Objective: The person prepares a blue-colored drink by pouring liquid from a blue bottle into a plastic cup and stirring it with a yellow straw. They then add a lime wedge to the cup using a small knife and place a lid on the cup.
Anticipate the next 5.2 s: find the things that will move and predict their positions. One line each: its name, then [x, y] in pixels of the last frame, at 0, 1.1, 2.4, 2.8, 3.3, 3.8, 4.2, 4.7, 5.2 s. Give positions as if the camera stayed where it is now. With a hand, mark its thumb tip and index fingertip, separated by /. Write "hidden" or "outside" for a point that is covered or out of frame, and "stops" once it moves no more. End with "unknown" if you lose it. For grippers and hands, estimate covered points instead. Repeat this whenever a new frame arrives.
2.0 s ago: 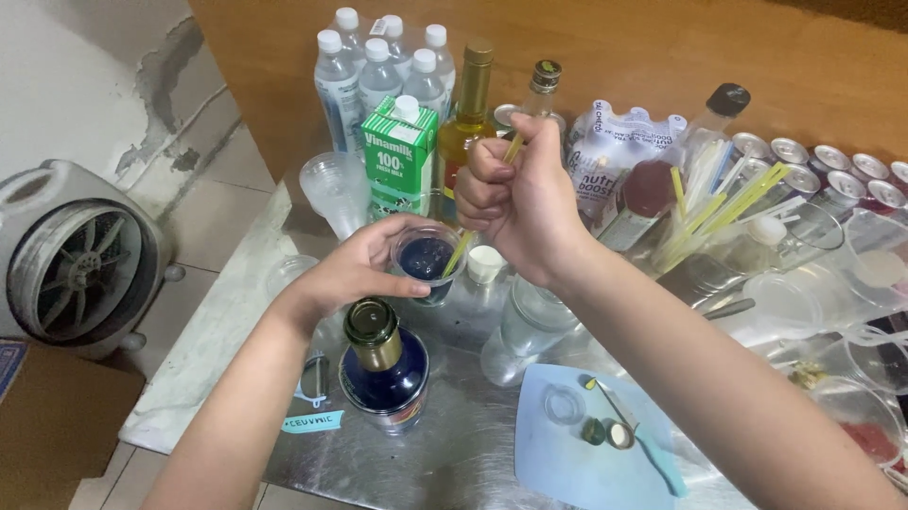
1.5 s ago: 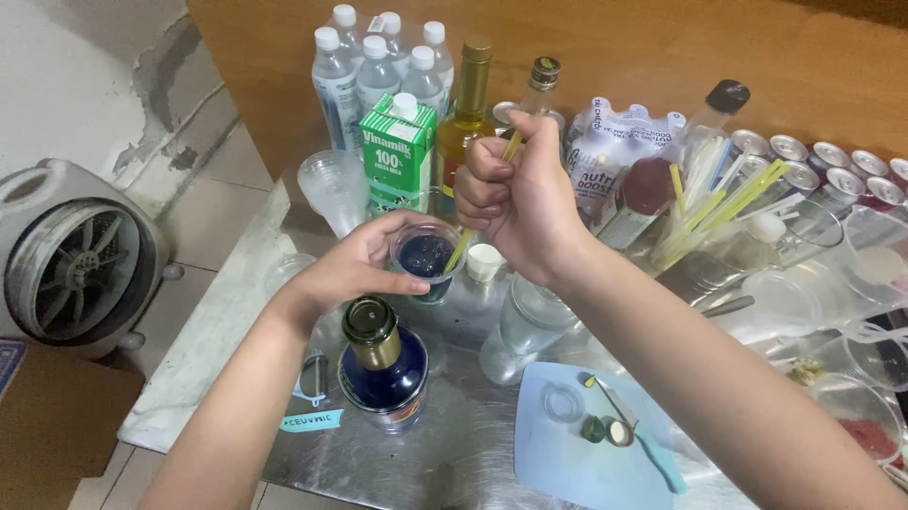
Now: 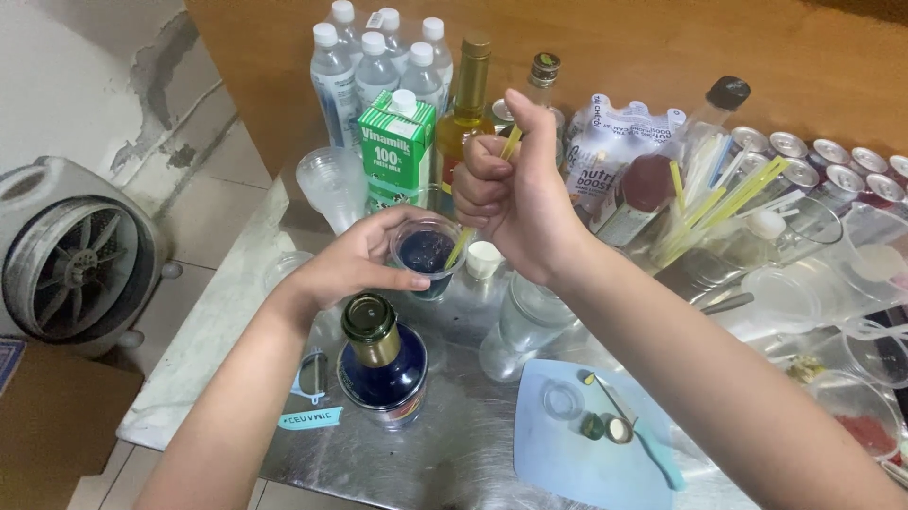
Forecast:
yellow straw: [478, 207] [472, 226] [466, 229] [467, 227] [467, 226] [468, 222] [469, 219] [471, 214] [472, 208]
right hand: [510, 99]/[511, 175] [482, 108]/[511, 172] [477, 111]/[510, 172] [480, 113]/[508, 171] [473, 115]/[510, 170] [474, 111]/[511, 164] [476, 102]/[512, 158] [478, 91]/[516, 151] [482, 77]/[517, 142]

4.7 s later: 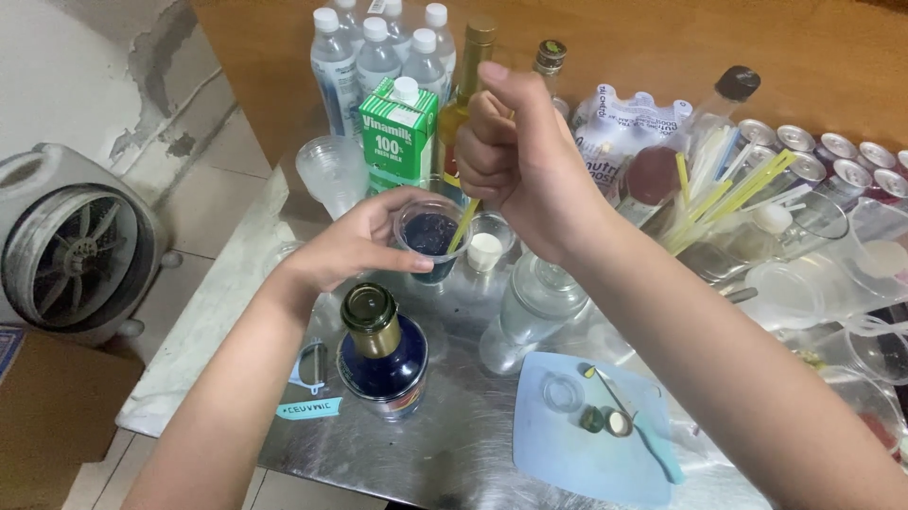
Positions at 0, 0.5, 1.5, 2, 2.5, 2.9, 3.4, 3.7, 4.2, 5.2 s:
clear plastic cup of blue drink: [430, 239] [429, 240] [430, 240] [428, 240] [430, 240] [434, 252] [430, 271] [428, 276] [427, 282] [431, 287]
yellow straw: [474, 203] [474, 197] [479, 193] [474, 187] [494, 171] [572, 196] [678, 345] [736, 427] [758, 472] [632, 445]
left hand: [432, 266]/[454, 205] [431, 268]/[451, 209] [431, 266]/[450, 207] [429, 265]/[449, 206] [431, 269]/[451, 208] [434, 278]/[454, 219] [429, 298]/[445, 246] [427, 303]/[439, 252] [425, 308]/[436, 256] [379, 289]/[393, 263]
right hand: [482, 74]/[521, 137] [487, 58]/[522, 129] [493, 50]/[527, 122] [494, 32]/[531, 112] [545, 8]/[568, 98] [695, 75]/[672, 166] [838, 291]/[797, 355] outside/[873, 454] outside/[899, 502] [666, 498]/[656, 494]

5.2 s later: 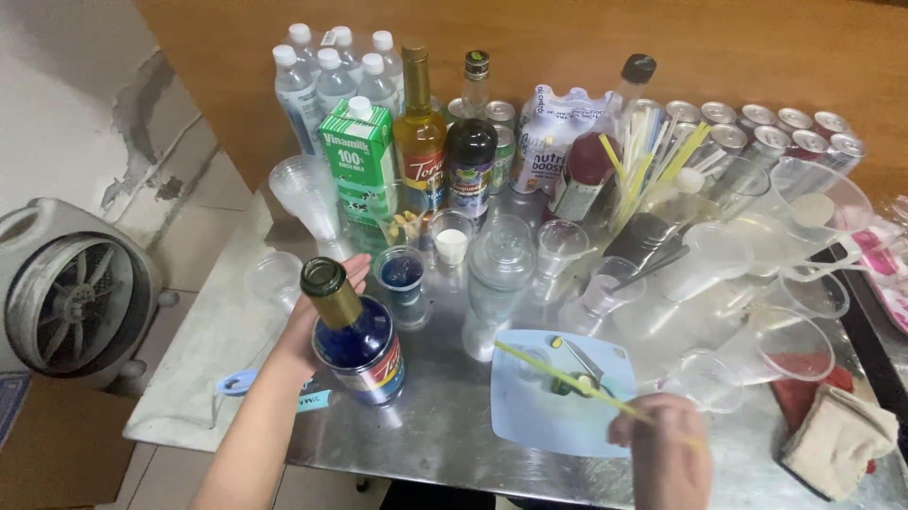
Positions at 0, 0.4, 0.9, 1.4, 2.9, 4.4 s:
yellow straw: [593, 392] [524, 401] [555, 412] [537, 414] [522, 403] [522, 403]
blue syrup bottle: [356, 341] [356, 341] [356, 341] [355, 339] [367, 339] [386, 342]
gold bottle cap: [586, 384] [586, 384] [586, 384] [586, 384] [315, 267] hidden
left hand: [350, 276]/[364, 256] [285, 376]/[292, 324] [312, 464]/[241, 424] [408, 387]/[298, 328] [404, 363]/[333, 321] [421, 360]/[349, 321]
right hand: [629, 436]/[622, 435] [555, 450]/[543, 426] [599, 454]/[593, 434] [573, 452]/[567, 436] [318, 295]/[272, 245] [370, 256]/[405, 263]

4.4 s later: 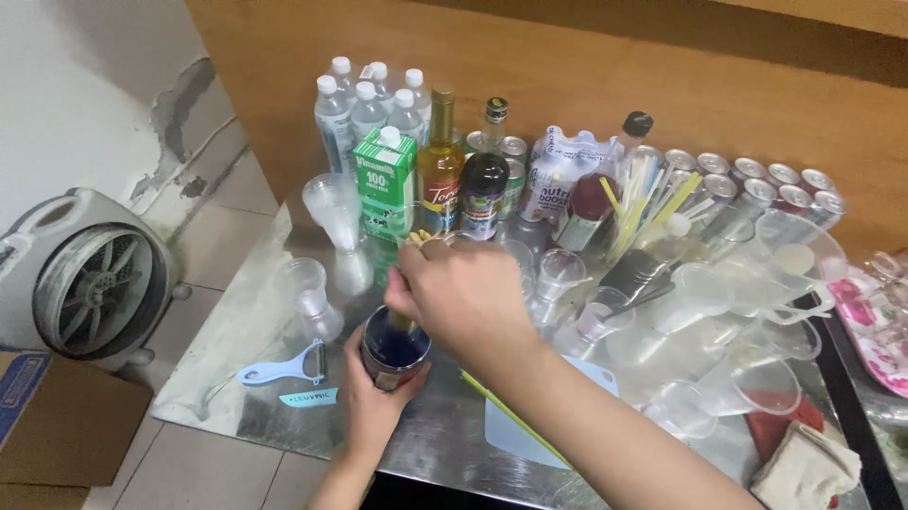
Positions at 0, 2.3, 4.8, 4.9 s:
clear plastic cup of blue drink: [413, 288] [413, 288] [573, 235] [608, 261]
blue syrup bottle: [394, 348] [534, 191] [810, 321] [810, 321]
left hand: [426, 367]/[366, 326] [376, 352]/[363, 340] [627, 234]/[548, 199] [672, 268]/[589, 199]
right hand: [396, 272]/[424, 279] [540, 116]/[551, 128] outside outside/[672, 507]

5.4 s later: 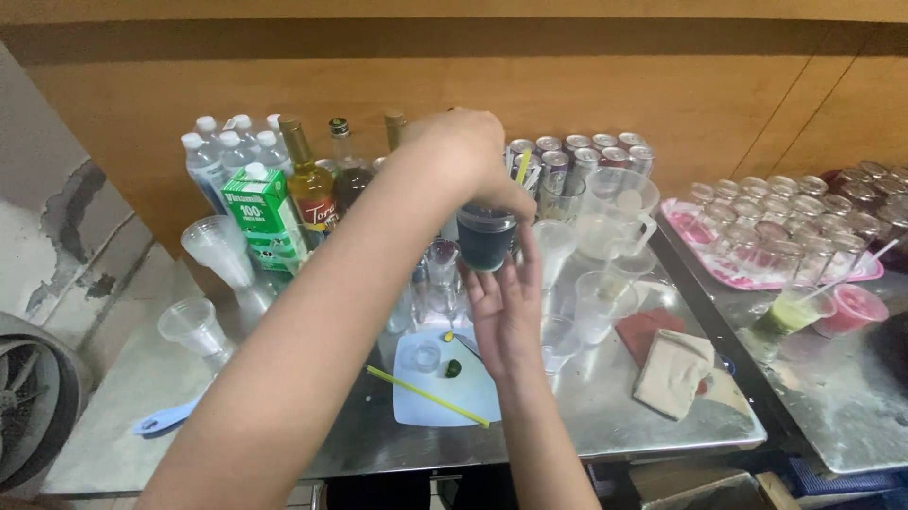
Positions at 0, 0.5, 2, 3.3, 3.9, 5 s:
left hand: [524, 219]/[482, 174] [526, 211]/[484, 177] [480, 251]/[502, 193] [531, 219]/[482, 163] [485, 244]/[529, 183] [517, 230]/[488, 197]
right hand: [508, 261]/[525, 221] [495, 249]/[512, 218] [520, 254]/[462, 247] [515, 248]/[480, 224] [515, 253]/[473, 243] [502, 264]/[473, 239]

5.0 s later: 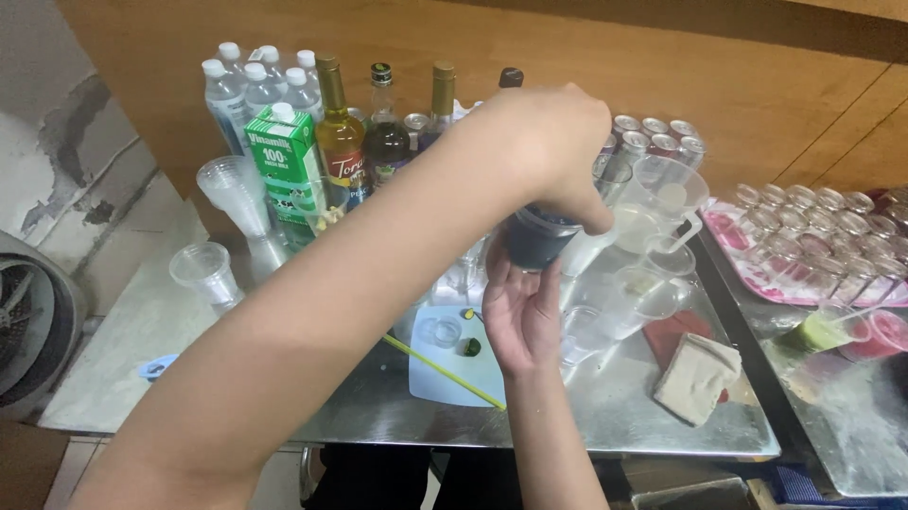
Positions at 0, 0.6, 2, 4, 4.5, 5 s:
clear plastic cup of blue drink: [542, 231] [568, 226] [567, 218] hidden hidden outside
left hand: [598, 223]/[566, 181] [576, 261]/[606, 173] [673, 223]/[562, 148] unknown
right hand: [558, 255]/[526, 222] [575, 259]/[530, 226] [586, 247]/[544, 210] [504, 292]/[455, 283] [497, 308]/[453, 300] [528, 330]/[488, 324]

